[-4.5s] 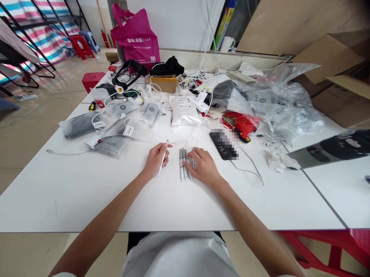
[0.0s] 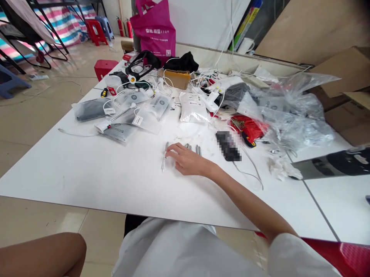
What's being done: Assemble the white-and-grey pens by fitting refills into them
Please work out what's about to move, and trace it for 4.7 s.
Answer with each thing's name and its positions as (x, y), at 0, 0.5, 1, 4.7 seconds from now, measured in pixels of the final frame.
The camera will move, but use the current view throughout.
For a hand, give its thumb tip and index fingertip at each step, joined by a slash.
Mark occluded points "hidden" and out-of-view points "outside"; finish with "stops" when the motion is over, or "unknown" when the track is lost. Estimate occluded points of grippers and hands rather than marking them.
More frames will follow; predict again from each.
white-and-grey pen: hidden (172, 164) (212, 125) hidden
right hand: (177, 162)/(164, 158) (174, 166)/(171, 165) (229, 103)/(224, 121) unknown

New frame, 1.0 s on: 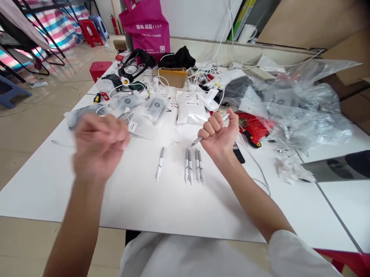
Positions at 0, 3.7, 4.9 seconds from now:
white-and-grey pen: (210, 129) hidden (167, 171)
white-and-grey pen: (190, 166) (190, 166) (240, 123)

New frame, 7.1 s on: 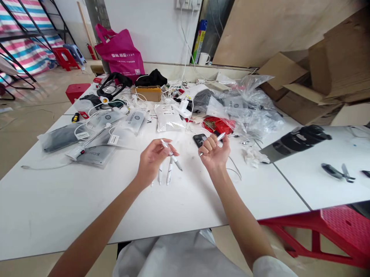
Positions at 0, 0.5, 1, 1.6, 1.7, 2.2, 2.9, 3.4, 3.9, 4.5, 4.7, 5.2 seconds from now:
white-and-grey pen: (172, 155) (160, 159) (159, 157) (159, 157) (159, 158) (161, 160) (165, 164) (166, 169) (176, 176) (186, 182) (189, 181) (223, 143)
white-and-grey pen: (212, 144) (204, 154) (210, 157) (197, 155) (196, 155) (177, 160) (173, 165) (182, 153) (183, 168) (176, 164) (175, 164) (161, 150)
left hand: (170, 150)/(172, 144) (155, 147)/(153, 143) (155, 146)/(155, 146) (153, 147)/(153, 148) (154, 147)/(153, 148) (155, 146)/(155, 146) (162, 151)/(160, 147) (174, 168)/(178, 167) (187, 191)/(188, 187) (183, 188)/(187, 184) (182, 182)/(185, 186) (156, 132)/(161, 141)
right hand: (224, 132)/(218, 147) (214, 140)/(210, 155) (220, 137)/(216, 157) (209, 138)/(204, 156) (208, 138)/(203, 156) (176, 150)/(175, 158) (168, 158)/(166, 169) (180, 156)/(174, 151) (190, 173)/(174, 164) (191, 186)/(180, 169) (199, 188)/(186, 182) (240, 136)/(222, 153)

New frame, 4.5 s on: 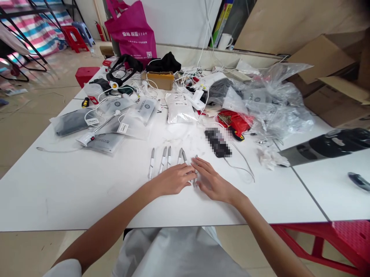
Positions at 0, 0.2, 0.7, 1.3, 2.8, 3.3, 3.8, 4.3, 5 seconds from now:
white-and-grey pen: (151, 164) (151, 164) (151, 164) (151, 164) (151, 164) (151, 164) (151, 164) (154, 151) (162, 157)
white-and-grey pen: (179, 157) (179, 157) (179, 157) (179, 157) (179, 157) (179, 157) (179, 157) (179, 157) (183, 145)
white-and-grey pen: (194, 177) (198, 176) (245, 141) (216, 143) (187, 165) stops
white-and-grey pen: (185, 158) (185, 158) (173, 143) (177, 147) (183, 163) stops
left hand: (191, 182)/(195, 179) (191, 177)/(193, 181) (171, 123)/(175, 133) (172, 125)/(171, 142) unknown
right hand: (199, 181)/(190, 164) (208, 184)/(195, 177) (271, 134)/(242, 151) (226, 133)/(217, 143) unknown

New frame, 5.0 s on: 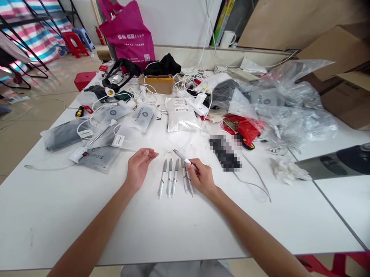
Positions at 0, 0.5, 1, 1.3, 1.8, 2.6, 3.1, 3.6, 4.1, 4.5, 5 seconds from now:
white-and-grey pen: (185, 159) (177, 165) (170, 173) (172, 170) (172, 166) (173, 167) (169, 162) (169, 161) (168, 160) (170, 166) (171, 169)
left hand: (149, 151)/(152, 153) (163, 165)/(166, 151) (168, 169)/(162, 166) (169, 171)/(167, 159) (169, 169)/(167, 164) (170, 169)/(168, 166) (163, 159)/(165, 161) (155, 154)/(159, 157) (154, 153)/(158, 157) (169, 166)/(165, 164) (167, 170)/(168, 167)
right hand: (187, 166)/(186, 166) (183, 170)/(180, 170) (177, 177)/(176, 178) (178, 175)/(177, 175) (180, 172)/(176, 171) (179, 172)/(177, 170) (181, 170)/(173, 163) (182, 168)/(176, 165) (183, 169)/(174, 162) (181, 171)/(174, 165) (178, 171)/(175, 169)

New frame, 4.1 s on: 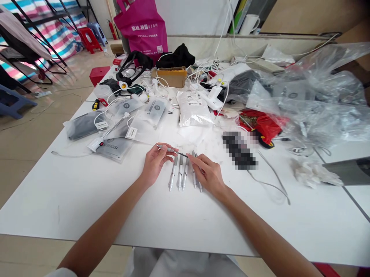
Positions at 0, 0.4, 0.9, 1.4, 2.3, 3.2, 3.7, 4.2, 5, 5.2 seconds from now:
white-and-grey pen: (180, 154) (181, 159) (182, 163) (184, 158) (183, 164) (184, 160) (185, 159) (184, 158) (187, 157) (187, 157)
left hand: (167, 146)/(170, 150) (181, 159)/(177, 157) (179, 163)/(180, 160) (177, 160)/(178, 158) (183, 167)/(184, 164) (180, 162)/(180, 156) (178, 160)/(178, 156) (176, 157)/(177, 156) stops
right hand: (195, 164)/(186, 156) (193, 165)/(185, 159) (190, 165)/(187, 163) (194, 161)/(191, 157) (191, 168)/(184, 164) (192, 166)/(186, 160) (193, 163)/(187, 159) (192, 164)/(188, 158) (195, 162)/(194, 158) (196, 160)/(194, 161)

